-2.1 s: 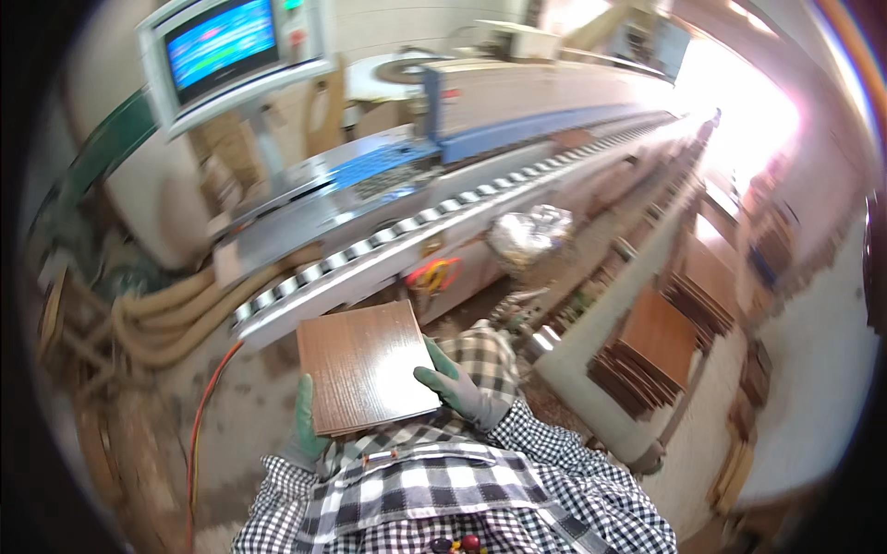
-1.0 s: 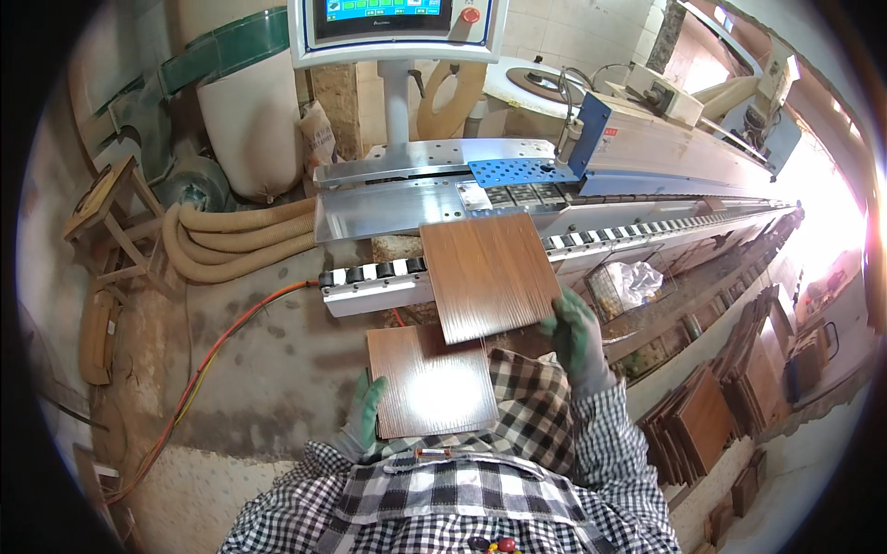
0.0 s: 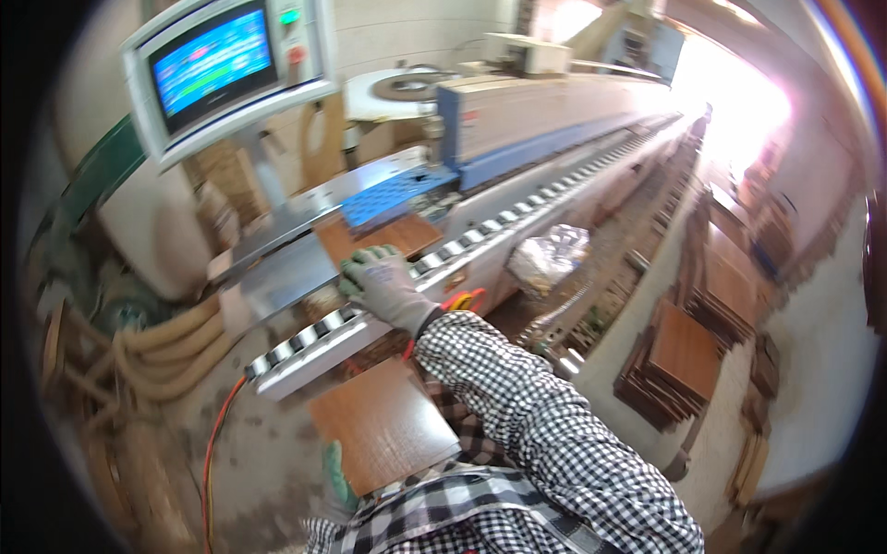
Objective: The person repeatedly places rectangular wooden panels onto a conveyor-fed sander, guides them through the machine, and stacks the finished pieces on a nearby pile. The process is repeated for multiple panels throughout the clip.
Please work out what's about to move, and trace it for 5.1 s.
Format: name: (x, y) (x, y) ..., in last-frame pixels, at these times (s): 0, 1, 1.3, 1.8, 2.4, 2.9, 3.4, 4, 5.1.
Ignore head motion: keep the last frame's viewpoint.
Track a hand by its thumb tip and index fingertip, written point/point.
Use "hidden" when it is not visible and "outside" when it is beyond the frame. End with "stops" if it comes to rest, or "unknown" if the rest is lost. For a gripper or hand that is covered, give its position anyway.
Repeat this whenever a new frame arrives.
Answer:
stack of brown wooden panels: (384, 425) (367, 427) (372, 428) (376, 450) (386, 424) stops
brown wooden panel: (377, 235) (551, 175) (551, 175) (551, 175) (551, 175) (551, 175) hidden hidden hidden
brown wooden panel: (384, 425) (412, 436) (434, 441) (360, 391) (305, 271) (274, 283) (319, 261) (388, 238) (489, 196)
brown wooden panel: hidden hidden hidden (376, 450) (386, 424) (382, 430) (384, 427) (382, 427) (398, 421)
left hand: (333, 449)/(351, 433) (322, 440)/(344, 425) (324, 444)/(347, 427) (349, 470)/(334, 441) (344, 441)/(346, 427) (352, 453)/(342, 435) (339, 449)/(344, 435) (337, 446)/(343, 434) (346, 442)/(346, 429)
right hand: (347, 288)/(352, 273) (419, 423)/(421, 416) (423, 425)/(426, 416) (464, 344)/(452, 350) (403, 248)/(403, 237) (319, 306)/(320, 290) (333, 297)/(335, 278) (391, 268)/(392, 248) (458, 423)/(452, 423)

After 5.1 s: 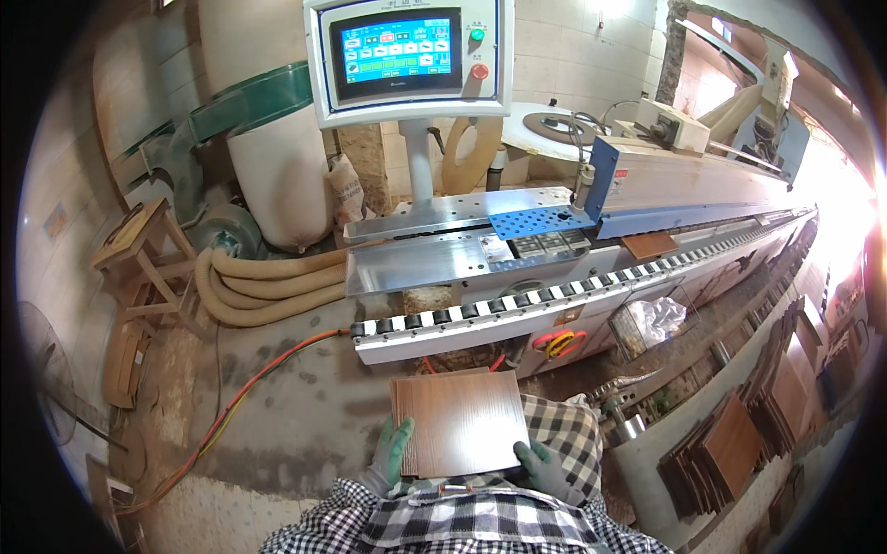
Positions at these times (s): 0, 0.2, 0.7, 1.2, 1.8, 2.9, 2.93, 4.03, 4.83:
stack of brown wooden panels: (452, 424) (420, 427) (450, 422) (452, 423) (432, 426) (438, 421) (439, 421) (421, 442) (452, 421)
brown wooden panel: (467, 422) (489, 415) (486, 276) (483, 256) (550, 264) (623, 258) (627, 258) (686, 234) (686, 234)
brown wooden panel: hidden (417, 426) (449, 419) (454, 418) (456, 427) (462, 421) (463, 421) (502, 379) (469, 257)
brown wooden panel: hidden hidden hidden hidden hidden hidden hidden (421, 442) (452, 421)
right hand: (519, 444)/(511, 443) (552, 434)/(540, 435) (541, 279)/(536, 278) (476, 285)/(482, 281) (430, 299)/(437, 281) (529, 274)/(541, 262) (535, 273)/(548, 261) (540, 380)/(531, 376) (534, 271)/(528, 263)

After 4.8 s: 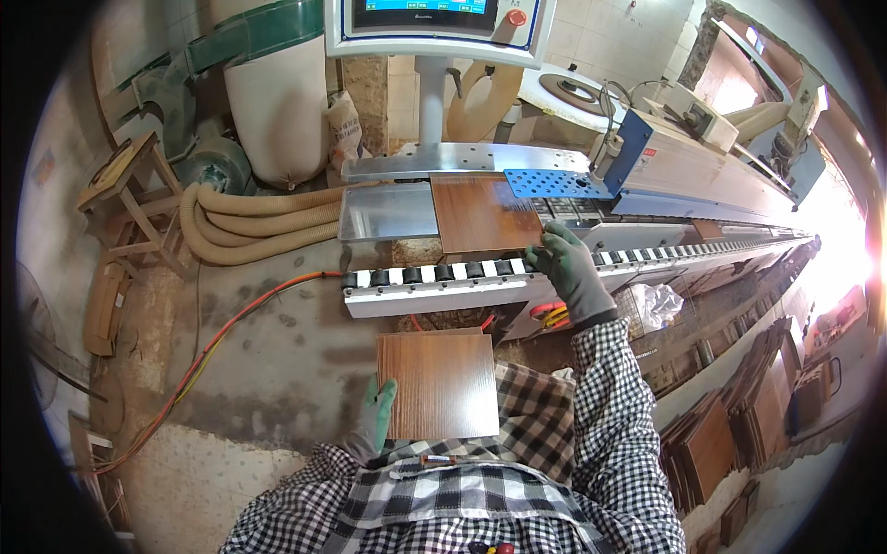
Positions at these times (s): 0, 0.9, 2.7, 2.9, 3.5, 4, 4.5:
stack of brown wooden panels: (438, 385) (433, 387) (437, 388) (406, 386) (435, 380) stops
brown wooden panel: (484, 212) (515, 214) (669, 232) (669, 232) (669, 232) (669, 232) hidden
brown wooden panel: (438, 385) (447, 387) (467, 396) (496, 390) (526, 218) (539, 216) (545, 213)
brown wooden panel: hidden hidden hidden (406, 386) (435, 380) stops
right hand: (544, 237)/(538, 227) (452, 249)/(462, 227) (505, 417)/(497, 413) (538, 408)/(528, 402) (558, 237)/(555, 234) (466, 254)/(475, 239) (467, 249)/(472, 230)

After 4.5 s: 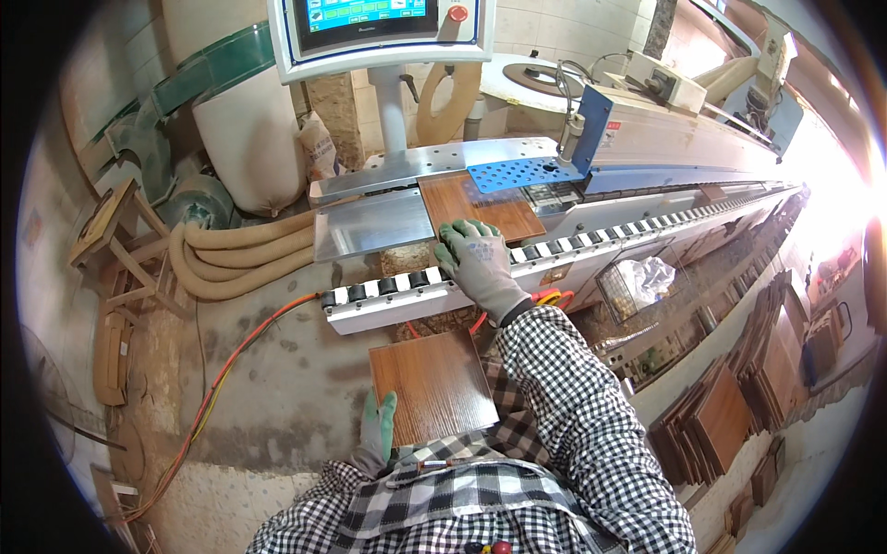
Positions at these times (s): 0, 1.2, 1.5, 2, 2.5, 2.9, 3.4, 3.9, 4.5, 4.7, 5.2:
stack of brown wooden panels: (432, 388) (432, 386) (434, 385) (431, 388) (413, 399) (429, 385) stops
brown wooden panel: (478, 209) (571, 210) (610, 211) (660, 211) (660, 211) (660, 211) (660, 211) (660, 211) hidden hidden hidden
brown wooden panel: (432, 388) (439, 387) (444, 386) (443, 390) (491, 330) (471, 220) (468, 215) (474, 212) (487, 211) (499, 211) (550, 214)
brown wooden panel: hidden hidden hidden hidden (413, 399) (429, 385) stops
right hand: (443, 252)/(446, 232) (526, 231)/(537, 217) (561, 236)/(571, 230) (494, 407)/(490, 406) (563, 334)/(545, 330) (531, 226)/(524, 224) (431, 258)/(440, 244) (427, 250)/(435, 236) (441, 247)/(447, 234) (454, 246)/(460, 233) (510, 233)/(519, 220)

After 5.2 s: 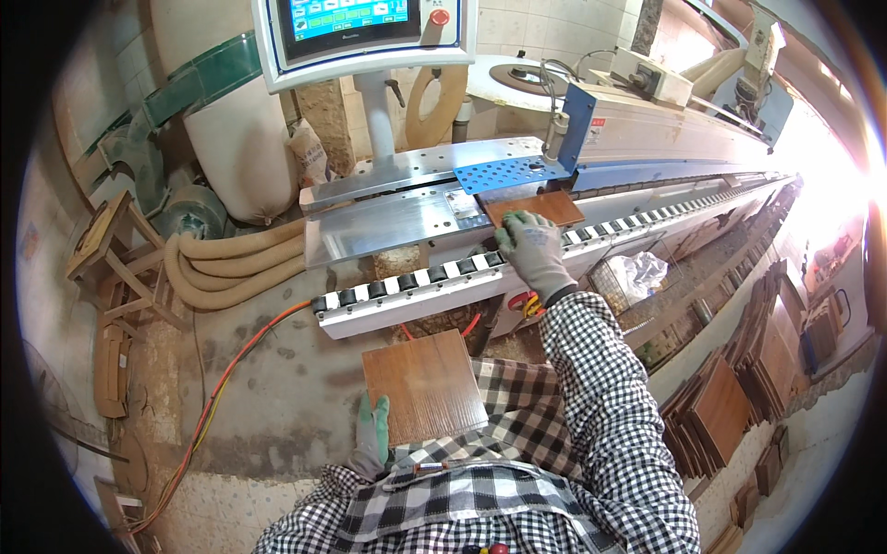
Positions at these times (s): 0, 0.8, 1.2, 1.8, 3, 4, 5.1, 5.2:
stack of brown wooden panels: (424, 388) (424, 389) (392, 394) (427, 386) (427, 389) (426, 388) (400, 401) (406, 402)
brown wooden panel: (532, 211) (634, 200) (634, 200) (634, 200) (634, 200) hidden hidden hidden
brown wooden panel: (424, 388) (428, 389) (464, 387) (459, 225) (451, 212) (538, 208) (648, 197) (648, 197)
brown wooden panel: hidden hidden (392, 395) (426, 387) (426, 389) (427, 388) (471, 376) (484, 359)
right hand: (500, 233)/(508, 219) (482, 408)/(480, 405) (525, 397)/(510, 398) (522, 227)/(516, 228) (417, 251)/(423, 239) (505, 234)/(513, 221) (542, 387)/(526, 383) (558, 368)/(541, 358)

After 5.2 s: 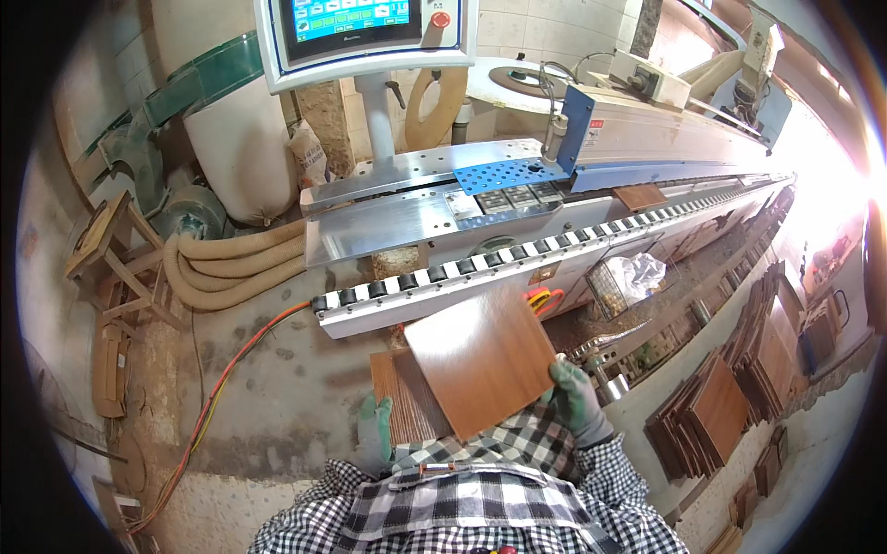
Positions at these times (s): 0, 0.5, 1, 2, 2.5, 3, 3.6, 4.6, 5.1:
brown wooden panel: (482, 359) (444, 222) (424, 239) (517, 203) (545, 208) (725, 223) stops
brown wooden panel: (405, 402) (428, 389) (431, 392) (420, 393) (425, 389) (422, 389) (440, 352) (420, 221) (424, 222)
left hand: (388, 402)/(391, 396) (388, 402)/(387, 394) (389, 402)/(389, 395) (376, 407)/(379, 398) (382, 401)/(387, 392) (381, 402)/(384, 393) (403, 382)/(377, 352) (399, 252)/(375, 222) (399, 256)/(379, 225)
right hand: (556, 368)/(540, 358) (512, 233)/(509, 225) (411, 261)/(420, 246) (437, 249)/(448, 231) (486, 238)/(498, 219) (533, 259)/(541, 251) (503, 377)/(489, 377) (716, 450)/(731, 445) (727, 451)/(725, 444)

